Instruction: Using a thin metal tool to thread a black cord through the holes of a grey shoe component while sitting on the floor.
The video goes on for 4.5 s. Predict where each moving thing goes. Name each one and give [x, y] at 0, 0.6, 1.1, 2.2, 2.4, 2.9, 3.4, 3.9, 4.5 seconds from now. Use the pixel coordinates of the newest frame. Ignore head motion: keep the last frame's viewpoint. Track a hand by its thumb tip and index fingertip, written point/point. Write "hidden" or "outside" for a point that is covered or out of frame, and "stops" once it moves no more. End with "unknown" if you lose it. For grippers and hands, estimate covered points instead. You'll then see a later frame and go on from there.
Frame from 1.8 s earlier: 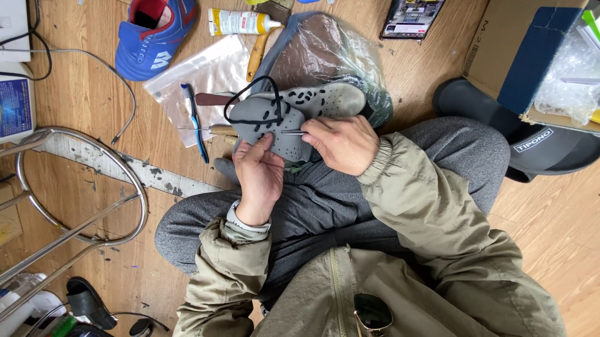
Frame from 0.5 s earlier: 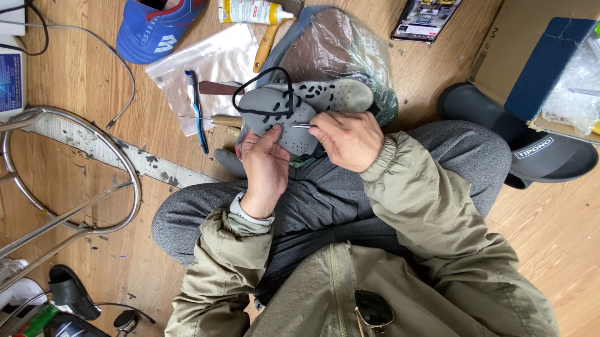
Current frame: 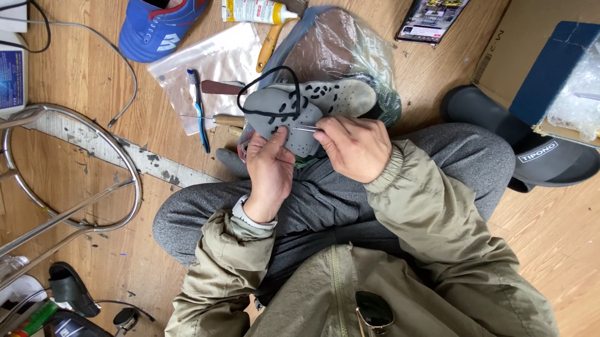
thin metal tweezers: [310, 129] [310, 123] [312, 120] [320, 119] [316, 122] [312, 126] [313, 125] [313, 126] [326, 126]
left hand: [280, 129]/[276, 114] [277, 128]/[275, 114] [283, 130]/[282, 114] [277, 127]/[273, 110] [277, 126]/[273, 110] [283, 127]/[282, 112] [283, 128]/[282, 112] [284, 128]/[284, 114] [267, 124]/[264, 109]
right hand: [318, 133]/[316, 128] [317, 129]/[315, 123] [317, 125]/[317, 118] [326, 124]/[326, 121] [321, 128]/[323, 122] [322, 127]/[319, 145] [317, 129]/[318, 138] [321, 128]/[317, 144] [332, 125]/[332, 135]

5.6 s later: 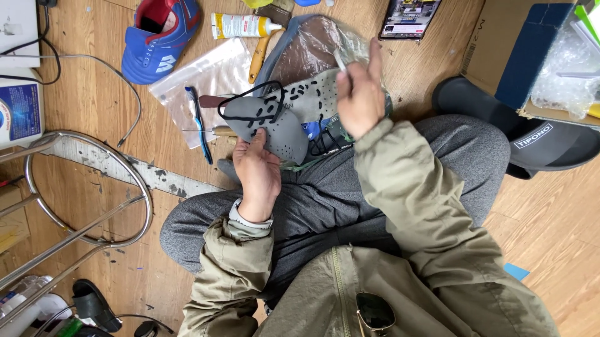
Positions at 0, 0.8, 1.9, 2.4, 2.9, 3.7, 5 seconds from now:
thin metal tweezers: [341, 64] [304, 107] [299, 113] [287, 130] stops
left hand: [259, 133]/[261, 122] [258, 134]/[249, 118] [259, 135]/[248, 119] [258, 133]/[253, 121] [262, 134]/[256, 119] [267, 137]/[262, 121] [265, 136]/[262, 119]
right hand: [342, 73]/[346, 80] [304, 113]/[306, 111] [297, 117]/[298, 114] [292, 134]/[290, 127] [294, 133]/[297, 126] [294, 132]/[298, 130] [295, 135]/[299, 138]

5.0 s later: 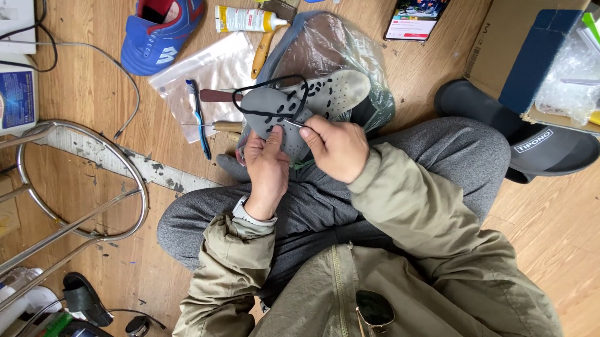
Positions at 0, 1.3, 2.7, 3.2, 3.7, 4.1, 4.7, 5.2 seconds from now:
thin metal tweezers: [298, 124] [302, 126] [384, 26] outside outside outside [347, 70] [300, 122]
right hand: [304, 130]/[307, 133] [311, 128]/[314, 136] [384, 40]/[384, 37] [406, 13]/[405, 15] [416, 4]/[415, 5] [414, 2]/[415, 2] [349, 80]/[354, 79] [307, 129]/[311, 125]

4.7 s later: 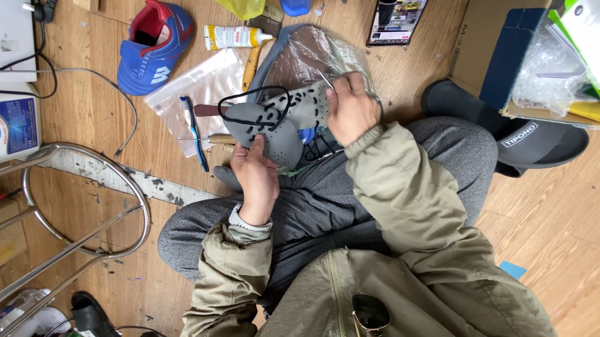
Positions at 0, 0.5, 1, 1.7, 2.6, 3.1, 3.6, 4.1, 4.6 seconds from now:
thin metal tweezers: [328, 81] [283, 134] stops
left hand: [255, 140]/[249, 126] [256, 138]/[252, 124] [263, 136]/[260, 123] [254, 138]/[252, 125] [250, 139]/[246, 126] [252, 146]/[248, 133] [261, 141]/[260, 129] stops
right hand: [331, 90]/[336, 89] [290, 140]/[295, 136] [291, 138]/[300, 143] [291, 137]/[298, 134] [290, 139]/[297, 136] [287, 142]/[293, 138] [292, 137]/[293, 155] [291, 138]/[299, 141] [292, 137]/[298, 146]

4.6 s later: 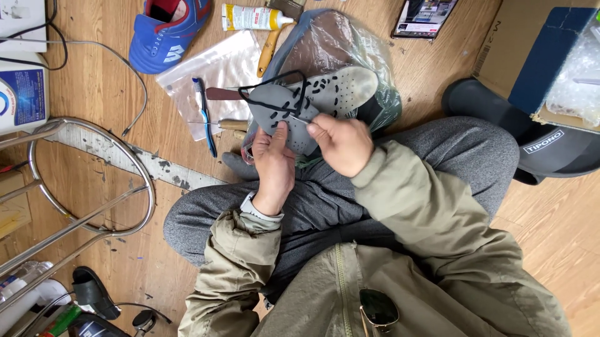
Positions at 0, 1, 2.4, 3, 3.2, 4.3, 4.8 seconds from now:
grey perforated shoe component laced with black cord: [292, 109] [292, 108] [290, 107] [292, 114] [294, 124] [288, 151] [288, 147]
thin metal tweezers: [303, 121] [303, 122] [300, 123] [345, 102] [348, 107] [358, 137] [350, 158]
left hand: [277, 128]/[277, 113] [278, 126]/[276, 111] [280, 121]/[277, 107] [280, 122]/[270, 108] [292, 131]/[274, 115] [281, 157]/[266, 147] [276, 158]/[262, 146]
right hand: [312, 126]/[317, 136] [314, 123]/[312, 141] [311, 128]/[309, 144] [346, 111]/[354, 109] [347, 117]/[354, 113] [358, 151]/[363, 139] [352, 172]/[359, 162]

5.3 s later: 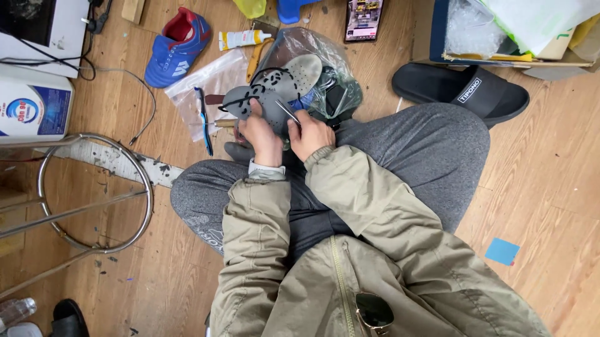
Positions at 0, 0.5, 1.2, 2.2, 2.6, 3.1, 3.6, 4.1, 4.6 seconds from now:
grey perforated shoe component laced with black cord: [266, 97] [269, 86] [271, 49] [274, 65] [266, 54] stops
thin metal tweezers: [290, 112] [281, 68] [294, 36] [283, 41] [281, 40] [280, 40] stops
left hand: [252, 95]/[244, 102] [270, 86]/[264, 83] [264, 48]/[261, 44] [259, 52]/[251, 46] [272, 59]/[256, 48] [275, 63]/[260, 56] stops
right hand: [291, 123]/[296, 122] [289, 73]/[289, 73] [289, 48]/[281, 33] [279, 49]/[271, 44] [279, 44]/[272, 38] stops

